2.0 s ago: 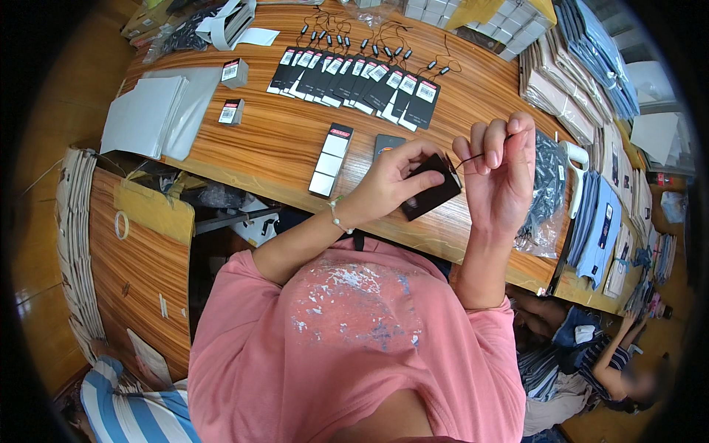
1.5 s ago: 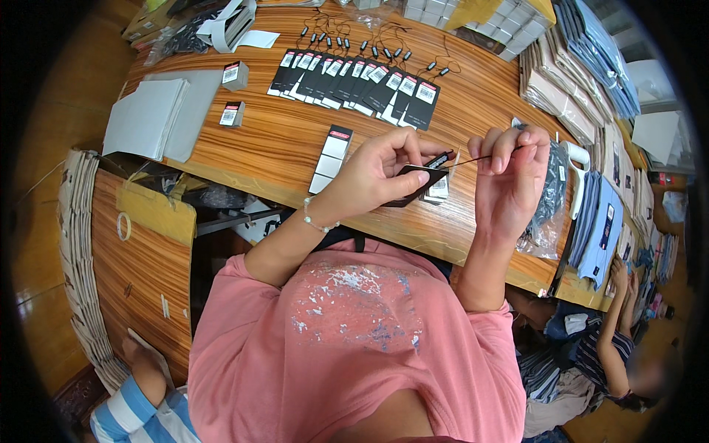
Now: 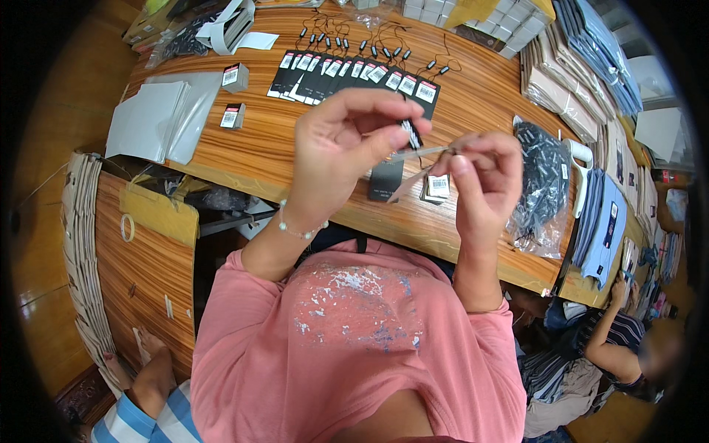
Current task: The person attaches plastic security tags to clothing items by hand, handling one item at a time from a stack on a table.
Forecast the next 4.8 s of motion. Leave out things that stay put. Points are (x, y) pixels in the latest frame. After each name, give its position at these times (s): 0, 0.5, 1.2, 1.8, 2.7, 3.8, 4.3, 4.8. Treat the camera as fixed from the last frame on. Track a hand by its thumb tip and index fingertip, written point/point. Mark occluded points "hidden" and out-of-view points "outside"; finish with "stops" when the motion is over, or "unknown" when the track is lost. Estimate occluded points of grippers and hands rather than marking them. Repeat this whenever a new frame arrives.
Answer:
black hang tag set with cord: (411, 172) (390, 174) (405, 166) (418, 183) (416, 188) (421, 190) (424, 202) (411, 187)
left hand: (402, 132)/(401, 102) (406, 122)/(405, 95) (421, 130)/(429, 104) (425, 145)/(432, 131) (438, 167)/(441, 154) (431, 154)/(435, 140) (436, 168)/(442, 153) (444, 160)/(455, 139)
right hand: (455, 160)/(473, 141) (430, 163)/(444, 153) (445, 158)/(465, 146) (443, 165)/(467, 154) (455, 179)/(480, 175) (449, 178)/(456, 169) (453, 186)/(462, 180) (483, 167)/(484, 152)

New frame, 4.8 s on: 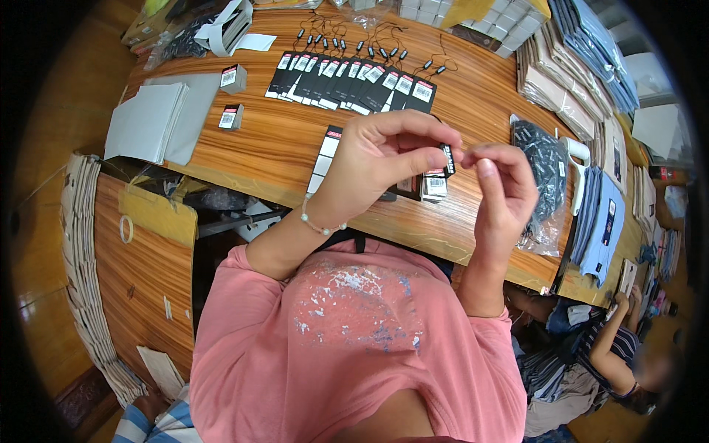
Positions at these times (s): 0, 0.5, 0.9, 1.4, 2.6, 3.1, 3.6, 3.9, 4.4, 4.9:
black hang tag set with cord: (408, 185) (444, 133) (443, 113) (433, 112) (437, 110) (437, 110) (434, 111) (435, 113) (425, 108) (427, 108)
left hand: (439, 157)/(450, 136) (475, 71)/(487, 60) (485, 37)/(489, 33) (473, 29)/(475, 30) (275, 152)/(275, 135) (322, 156)/(325, 138) (315, 82)/(316, 70) (346, 92)/(347, 72) (378, 109)/(387, 77) (385, 155)/(384, 127)
right hand: (479, 164)/(480, 149) (469, 103)/(458, 101) (455, 78)/(454, 77) (442, 95)/(448, 83) (471, 95)/(468, 92) (473, 93)/(470, 92) (445, 115)/(446, 106) (439, 116)/(445, 92) (427, 119)/(435, 92) (446, 174)/(450, 150)

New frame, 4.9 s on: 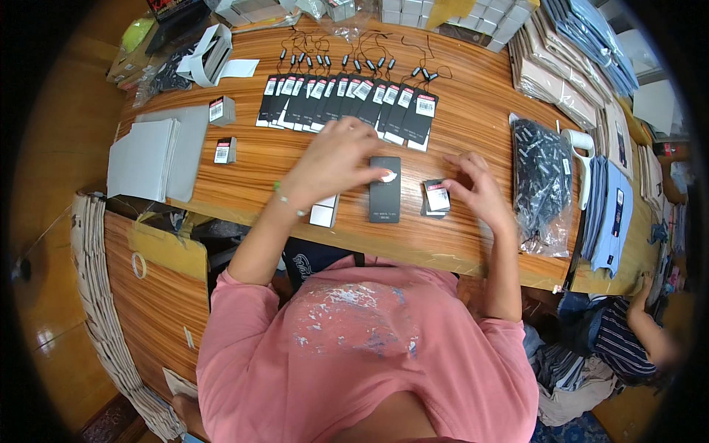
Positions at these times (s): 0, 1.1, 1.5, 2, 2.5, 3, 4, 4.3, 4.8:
black Dickies logo hang tag: (384, 189) (391, 202) (418, 217) (417, 227) (412, 231) (475, 242) (386, 225) (385, 228) (380, 198)
small barcode tag: (436, 196) (424, 207) (416, 204) (418, 214) (413, 220) (486, 236) (392, 221) (397, 224) (385, 179)
black cord with plastic seal: hidden hidden hidden hidden (594, 220) (527, 168) (417, 194) (421, 190) (425, 183)
left hand: (384, 177)/(379, 147) (390, 180)/(390, 170) (406, 196)/(406, 182) (408, 206)/(409, 195) (404, 213)/(409, 203) (487, 225)/(490, 223) (386, 212)/(393, 203) (389, 214)/(398, 203) (381, 170)/(388, 159)
right hand: (448, 187)/(450, 161) (425, 202)/(431, 175) (504, 225)/(511, 217) (556, 238)/(556, 235) (621, 218)/(611, 206) (578, 140)/(555, 128) (464, 168)/(453, 146) (405, 194)/(391, 185) (435, 140)/(425, 150)

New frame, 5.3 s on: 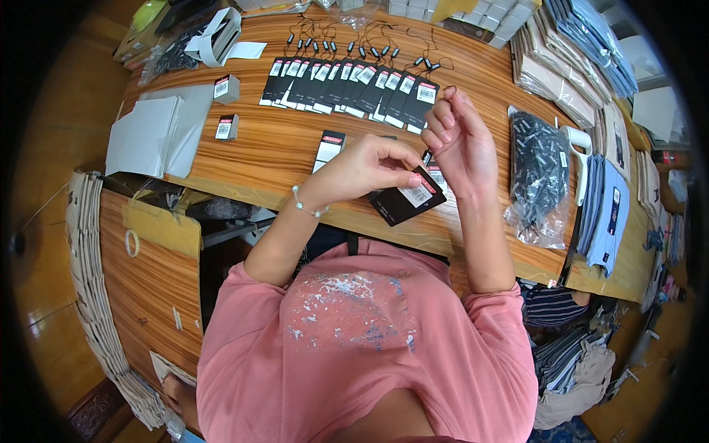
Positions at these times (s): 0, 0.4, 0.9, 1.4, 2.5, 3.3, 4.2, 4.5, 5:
black Dickies logo hang tag: (405, 197) (403, 196) (397, 125) (396, 133) (402, 132) (407, 154) (409, 193) (396, 190) (384, 183)
small barcode tag: (417, 190) (414, 189) (399, 121) (401, 127) (411, 127) (414, 152) hidden hidden hidden
black cord with plastic seal: (428, 154) (438, 144) (422, 128) hidden (406, 167) hidden hidden (427, 153) hidden
long white and black label tag: (328, 152) (328, 152) (328, 152) (328, 152) (328, 152) (328, 152) (323, 167) (324, 162) (366, 149)
left hand: (418, 181)/(423, 173) (414, 179)/(420, 170) (390, 123)/(391, 102) (391, 126)/(393, 109) (397, 145)/(398, 128) (399, 163)/(404, 146) (333, 159)/(335, 121) (330, 150)/(330, 123) (374, 159)/(372, 142)
right hand: (461, 96)/(450, 96) (492, 90)/(479, 88) (427, 136)/(433, 142) (416, 133)/(421, 138) (415, 135)/(413, 139) (415, 154)/(415, 141) (452, 154)/(443, 146) (433, 155)/(432, 137) (399, 157)/(405, 136)

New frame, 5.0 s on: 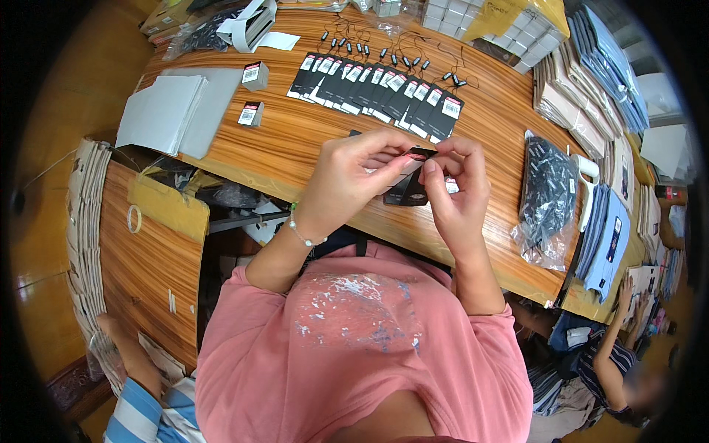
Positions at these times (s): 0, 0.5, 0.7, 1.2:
long white and black label tag: (408, 153) (441, 159) (390, 137) hidden
left hand: (406, 163)/(407, 148) (425, 171)/(430, 159) (422, 171)/(433, 157) (426, 181)/(435, 177)
right hand: (429, 165)/(438, 146) (446, 161)/(457, 144) (453, 154)/(447, 139) (488, 144)/(480, 142)

